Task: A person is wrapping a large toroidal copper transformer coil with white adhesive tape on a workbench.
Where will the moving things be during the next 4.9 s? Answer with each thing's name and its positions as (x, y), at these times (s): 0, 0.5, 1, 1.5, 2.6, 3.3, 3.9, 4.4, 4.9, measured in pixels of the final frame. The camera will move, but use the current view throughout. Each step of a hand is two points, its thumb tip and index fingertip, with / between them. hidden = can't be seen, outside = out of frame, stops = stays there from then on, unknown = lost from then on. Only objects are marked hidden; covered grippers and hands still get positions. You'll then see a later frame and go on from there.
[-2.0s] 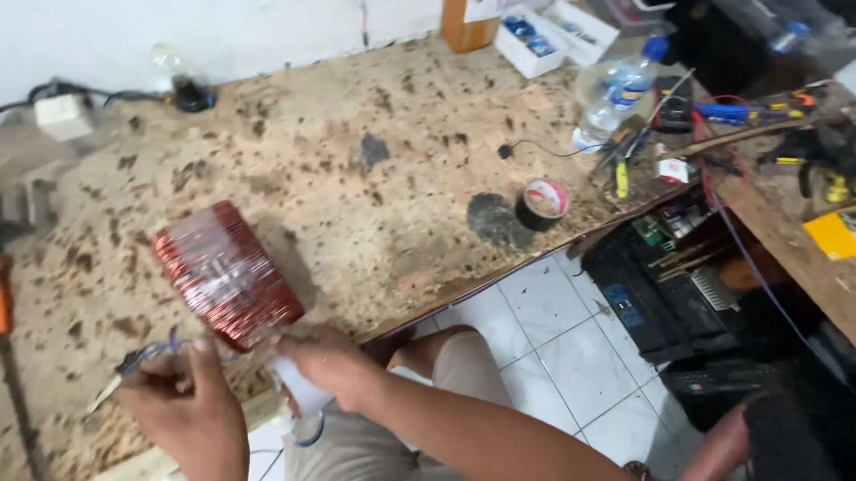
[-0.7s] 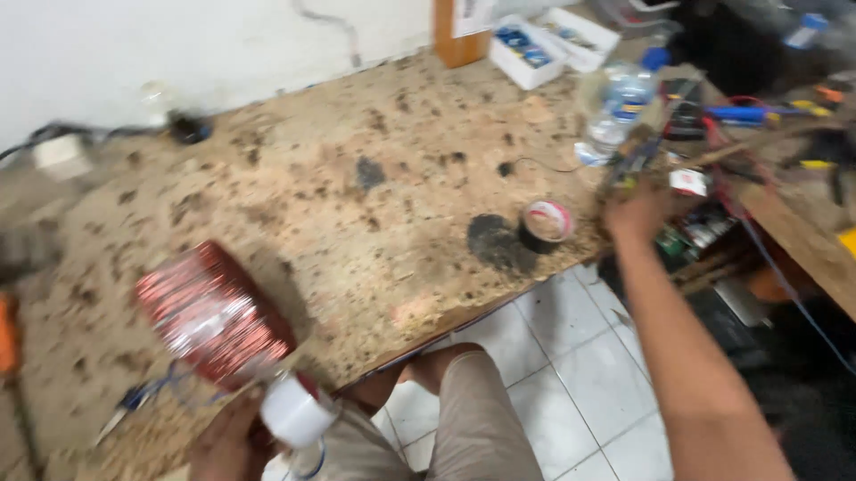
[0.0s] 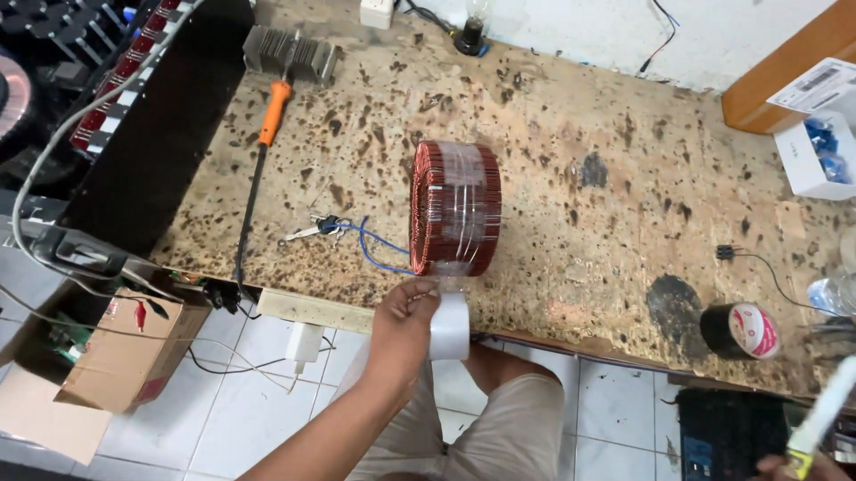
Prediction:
toroidal copper coil: (455, 208) (455, 208) (455, 208) (455, 208) (451, 154) (448, 168) (447, 164) (462, 164) (451, 174)
white adhesive tape roll: (448, 326) (449, 327) (451, 324) (445, 339) (383, 371) (484, 93) (501, 95) (841, 335) (837, 333)
yellow-handled knife: (698, 331) (528, 316) (515, 300) (535, 311) (574, 313) stops
left hand: (435, 297)/(435, 288) (432, 295)/(431, 294) (430, 295)/(430, 294) (425, 309)/(427, 306) (358, 343)/(362, 348) (457, 41)/(474, 31) (467, 81)/(475, 72) (479, 70)/(488, 53) (475, 73)/(490, 61)

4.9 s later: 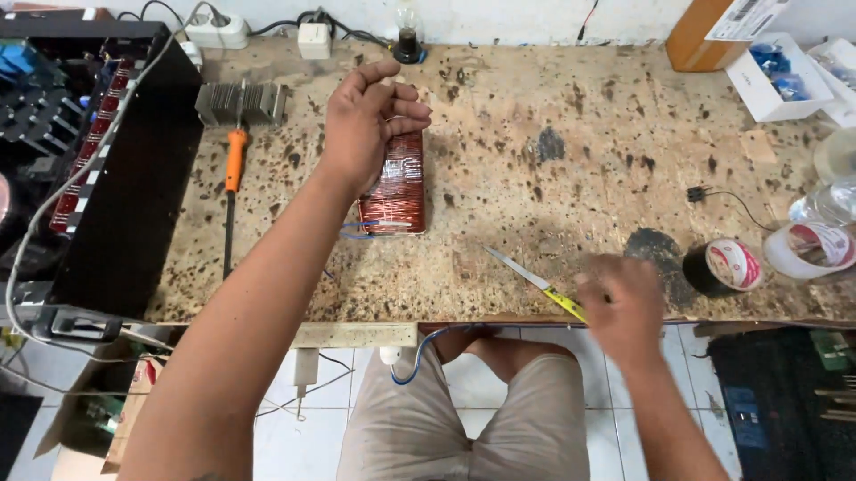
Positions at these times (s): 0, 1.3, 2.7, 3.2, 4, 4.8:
yellow-handled knife: (548, 289) (603, 259) stops
left hand: (384, 84)/(396, 69) (383, 70)/(392, 54) (295, 221)/(282, 192) (375, 127)/(371, 140) (362, 134)/(365, 139) (366, 167)/(355, 152)
right hand: (597, 273)/(594, 263) (379, 227)/(411, 173) (378, 218)/(411, 173) (419, 205)/(413, 183) (430, 209)/(424, 196) (412, 214)/(405, 212)

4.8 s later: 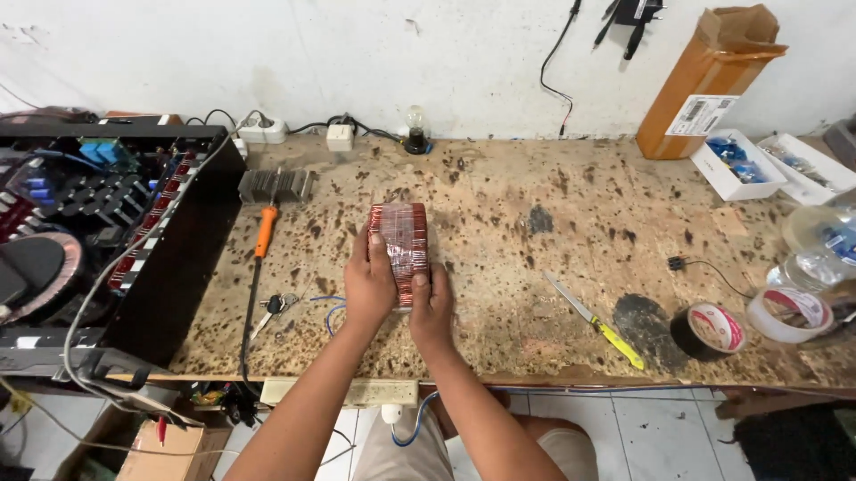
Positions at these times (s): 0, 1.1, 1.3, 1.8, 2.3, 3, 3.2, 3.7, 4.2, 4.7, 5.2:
toroidal copper coil: (399, 253) (401, 280) (398, 278) (398, 281) (400, 282) (399, 270) (400, 265) (402, 261) stops
left hand: (383, 235)/(374, 226) (382, 269)/(382, 257) (374, 267)/(385, 274) (372, 272)/(380, 258) (372, 274)/(378, 260) (376, 255)/(375, 245) (392, 235)/(386, 235) (366, 327)/(371, 297) (339, 326)/(343, 320) (279, 366)/(270, 325) (384, 242)/(372, 235)
right hand: (420, 276)/(413, 275) (468, 269)/(437, 281) (465, 273)/(440, 286) (459, 271)/(437, 283) (459, 270)/(434, 285) (402, 272)/(414, 268) (399, 246)/(401, 266) (409, 229)/(409, 258) (416, 211)/(414, 259) (422, 211)/(423, 212) (424, 211)/(405, 234)

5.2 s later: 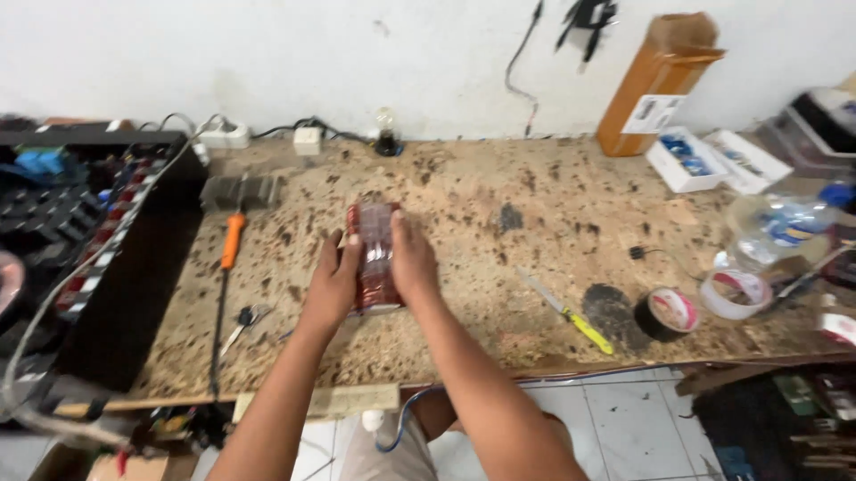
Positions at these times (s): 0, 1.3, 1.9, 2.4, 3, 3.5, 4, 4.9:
toroidal copper coil: (376, 255) (374, 263) (378, 280) (377, 282) (379, 282) (379, 274) (384, 253) (374, 259)
left hand: (359, 243)/(346, 237) (376, 220)/(354, 245) (356, 273)/(367, 292) (349, 275)/(369, 293) (344, 274)/(363, 297) (350, 254)/(364, 279) (377, 200)/(372, 243) (354, 222)/(366, 259)
right hand: (398, 211)/(380, 234) (411, 236)/(396, 262) (417, 286)/(379, 283) (409, 286)/(383, 285) (418, 297)/(402, 295) (449, 296)/(428, 289) stops

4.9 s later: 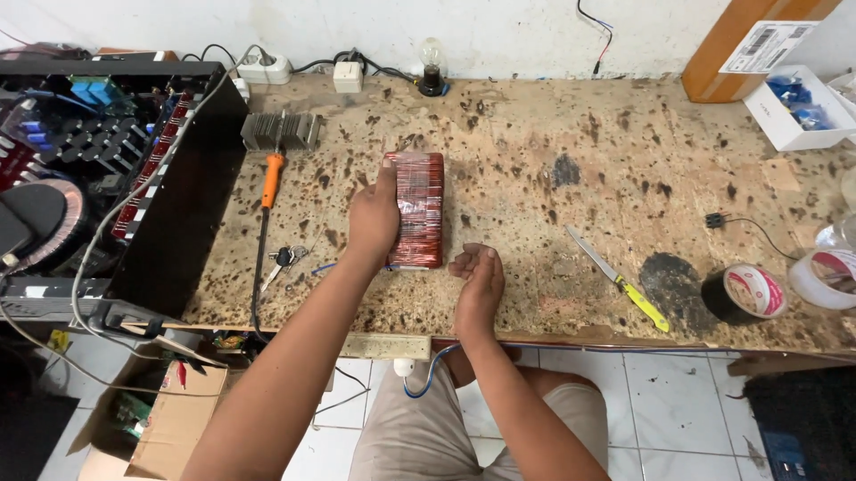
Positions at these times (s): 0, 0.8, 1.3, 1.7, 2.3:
toroidal copper coil: (413, 210) (412, 235) (416, 240) (393, 251) (413, 229)
left hand: (393, 168)/(405, 208) (380, 228)/(401, 258) (382, 232)/(400, 245) (375, 282)/(384, 250) (407, 287)/(375, 259)
right hand: (494, 252)/(466, 248) (490, 252)/(462, 248) (487, 252)/(460, 251) (436, 285)/(421, 253) (453, 270)/(446, 257)

